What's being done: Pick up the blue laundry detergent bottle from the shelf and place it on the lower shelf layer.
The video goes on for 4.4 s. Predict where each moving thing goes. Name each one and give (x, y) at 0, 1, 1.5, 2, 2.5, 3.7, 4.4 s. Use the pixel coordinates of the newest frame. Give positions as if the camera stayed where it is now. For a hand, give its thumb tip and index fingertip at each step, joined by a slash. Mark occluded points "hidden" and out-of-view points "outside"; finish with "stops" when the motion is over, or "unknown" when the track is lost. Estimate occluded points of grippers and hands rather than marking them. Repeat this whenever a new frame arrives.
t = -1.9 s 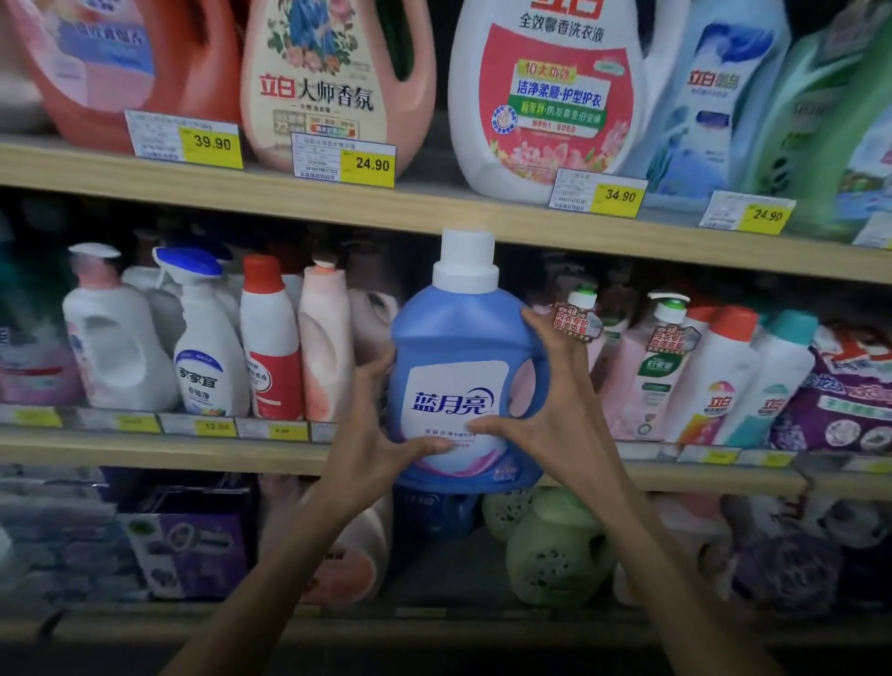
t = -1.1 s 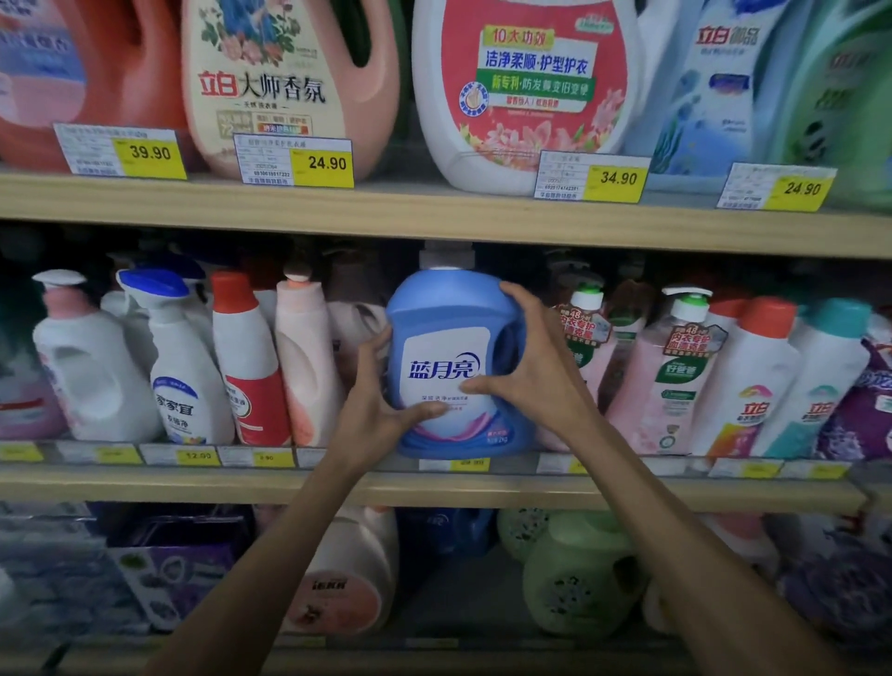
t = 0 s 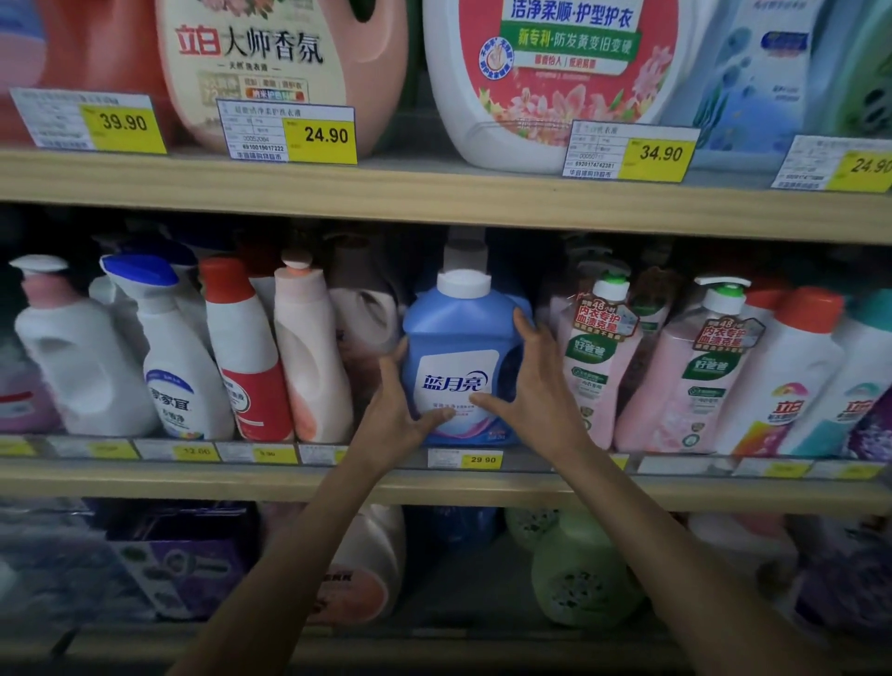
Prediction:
blue detergent bottle with white label: (464, 362) (468, 388) stops
left hand: (449, 415)/(406, 347) (365, 341)/(340, 308) unknown
right hand: (475, 399)/(523, 310) (509, 364)/(518, 288) unknown

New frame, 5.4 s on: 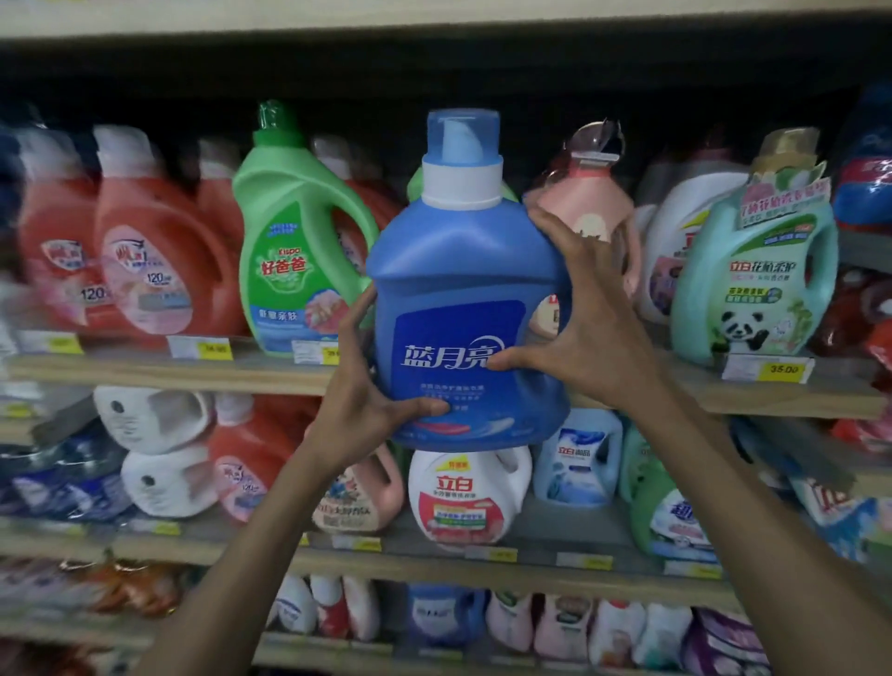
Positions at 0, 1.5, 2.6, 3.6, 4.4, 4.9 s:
blue detergent bottle with dark blue label: (467, 318) outside outside outside stops
left hand: (443, 404)/(381, 294) outside/(353, 652) outside outside outside outside
right hand: (488, 363)/(536, 212) outside/(422, 649) outside outside/(476, 674) outside outside

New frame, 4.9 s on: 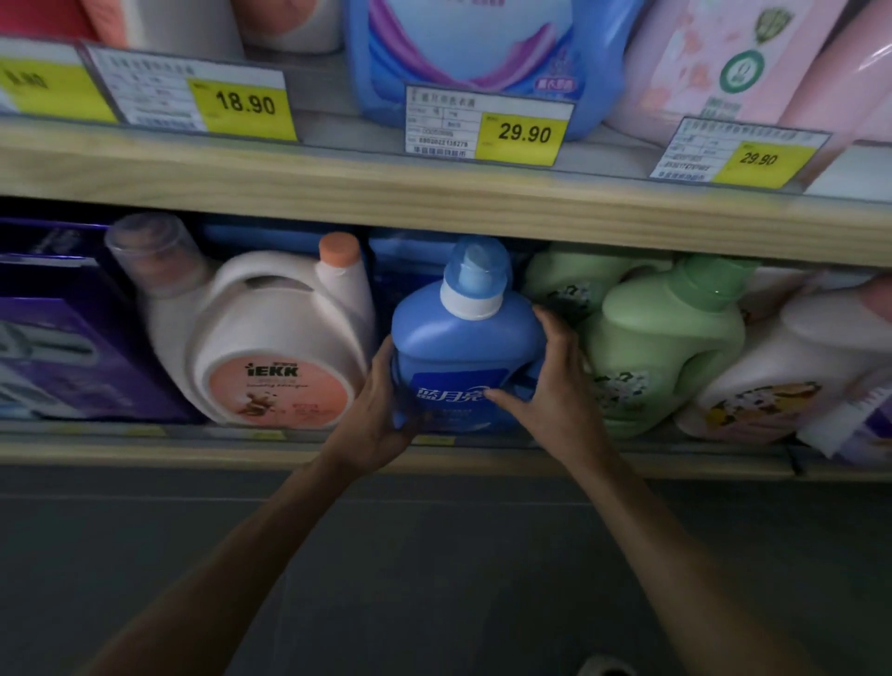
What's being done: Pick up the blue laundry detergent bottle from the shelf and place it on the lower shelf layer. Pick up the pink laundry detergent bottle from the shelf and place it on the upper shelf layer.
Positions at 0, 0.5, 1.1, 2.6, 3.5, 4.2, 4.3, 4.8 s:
left hand: (433, 411)/(397, 332) (415, 412)/(410, 356) (377, 343)/(368, 299) unknown
right hand: (486, 391)/(537, 308) (529, 429)/(539, 335) (515, 373)/(507, 276) unknown

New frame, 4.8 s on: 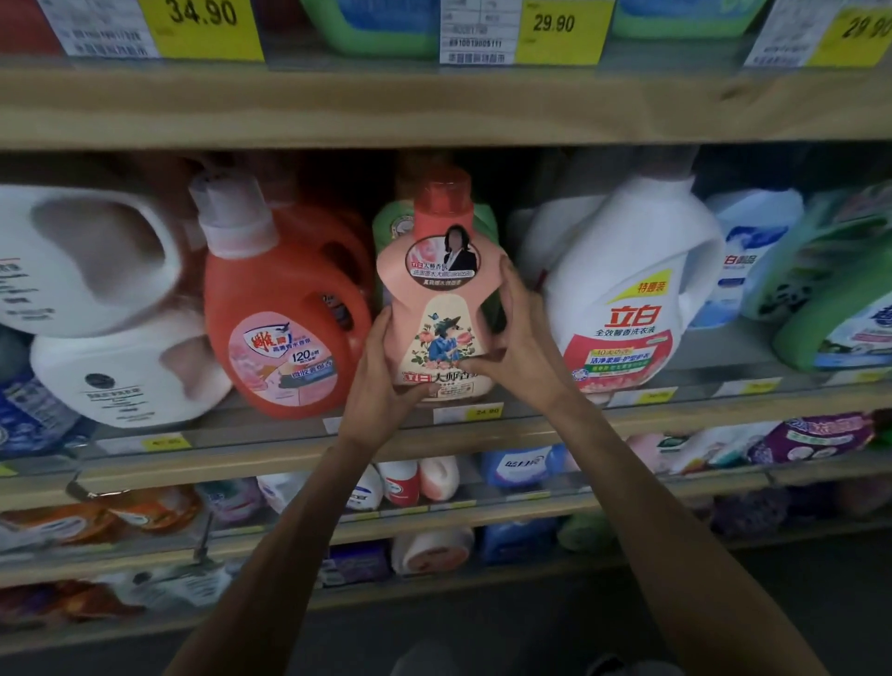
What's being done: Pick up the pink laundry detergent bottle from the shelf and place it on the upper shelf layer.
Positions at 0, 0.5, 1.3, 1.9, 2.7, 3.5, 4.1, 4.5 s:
pink detergent bottle with floral label: (442, 307) (443, 304) (453, 316) (532, 338) hidden hidden outside outside
left hand: (436, 391)/(385, 310) (436, 385)/(388, 299) (439, 392)/(387, 314) (514, 464)/(424, 314) outside unknown
right hand: (460, 368)/(511, 259) (461, 366)/(507, 248) (479, 374)/(537, 266) (558, 436)/(674, 250) unknown

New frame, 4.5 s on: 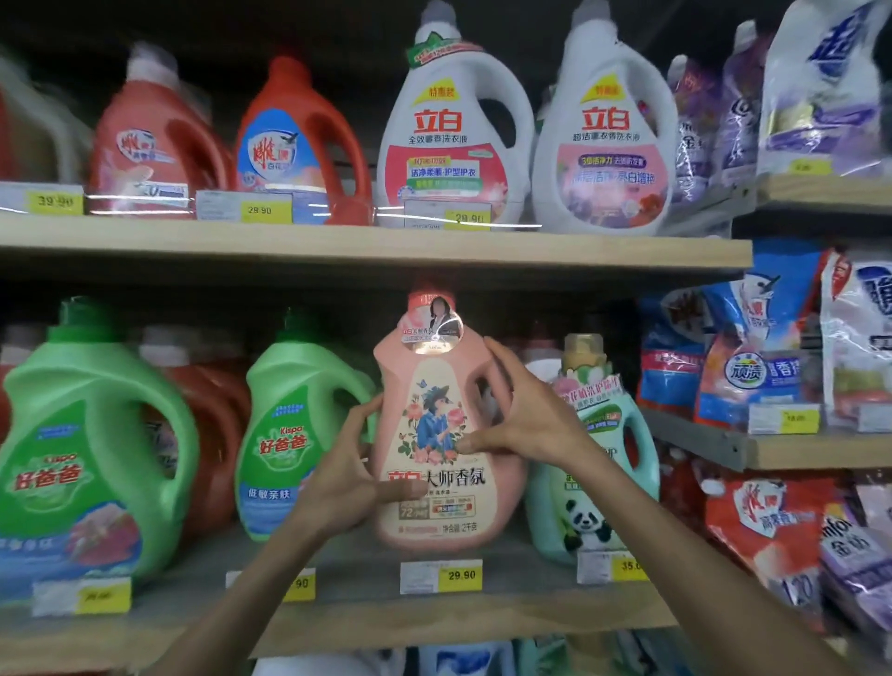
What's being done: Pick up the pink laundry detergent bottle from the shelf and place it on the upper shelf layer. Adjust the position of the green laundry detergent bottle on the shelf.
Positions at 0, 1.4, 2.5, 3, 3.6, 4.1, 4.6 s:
pink detergent bottle with floral label: (443, 429) (440, 450) stops
large bright green Kispa detergent bottle: (84, 460) (84, 460) (84, 460) (84, 460) (76, 451) (92, 446) (97, 446)
left hand: (430, 498)/(393, 403) (431, 534)/(395, 443) (216, 581)/(220, 528) (15, 588)/(19, 539) outside/(7, 442) (20, 551)/(33, 429) (30, 556)/(44, 435)
right hand: (454, 451)/(485, 335) (447, 495)/(483, 386) (335, 563)/(366, 498) (161, 572)/(223, 498) (97, 452)/(135, 359) (84, 496)/(131, 358) (86, 498)/(139, 359)

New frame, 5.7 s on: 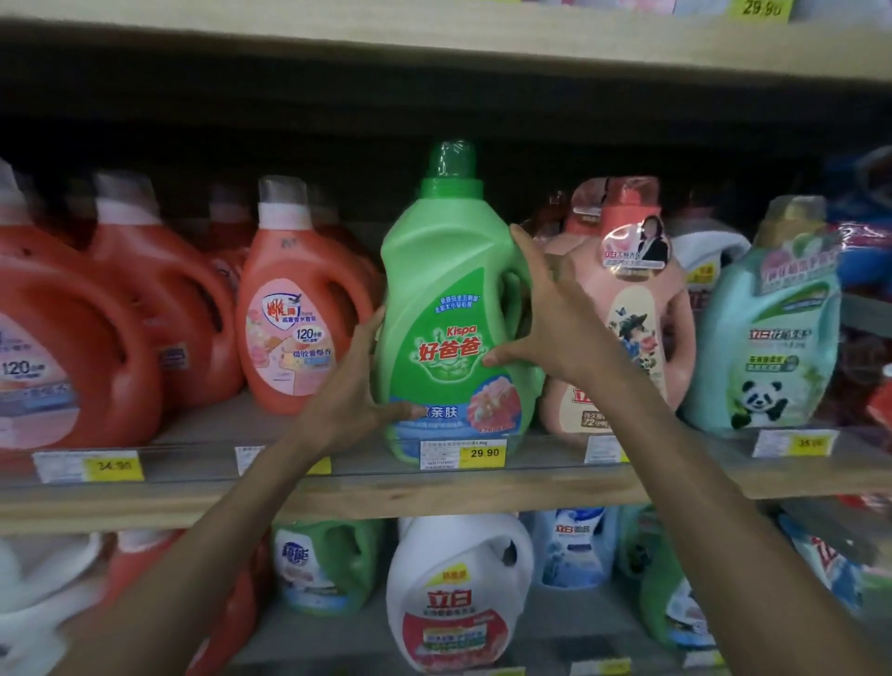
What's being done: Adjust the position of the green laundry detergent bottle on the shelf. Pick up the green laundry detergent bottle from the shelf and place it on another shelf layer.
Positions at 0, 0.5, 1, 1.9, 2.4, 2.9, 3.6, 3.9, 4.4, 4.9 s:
left hand: (433, 418)/(392, 310) (430, 418)/(386, 321) (409, 399)/(377, 333) (470, 547)/(472, 482) outside/(631, 597) outside/(739, 643) (769, 586)/(718, 524) (742, 617)/(696, 558) (697, 644)/(665, 599) (707, 629)/(647, 542)
right hand: (480, 368)/(515, 225) (480, 370)/(524, 235) (496, 413)/(517, 335) (583, 608)/(613, 500) outside/(883, 655) outside outside (888, 650)/(842, 542) (844, 669)/(814, 575) (762, 618)/(760, 524)

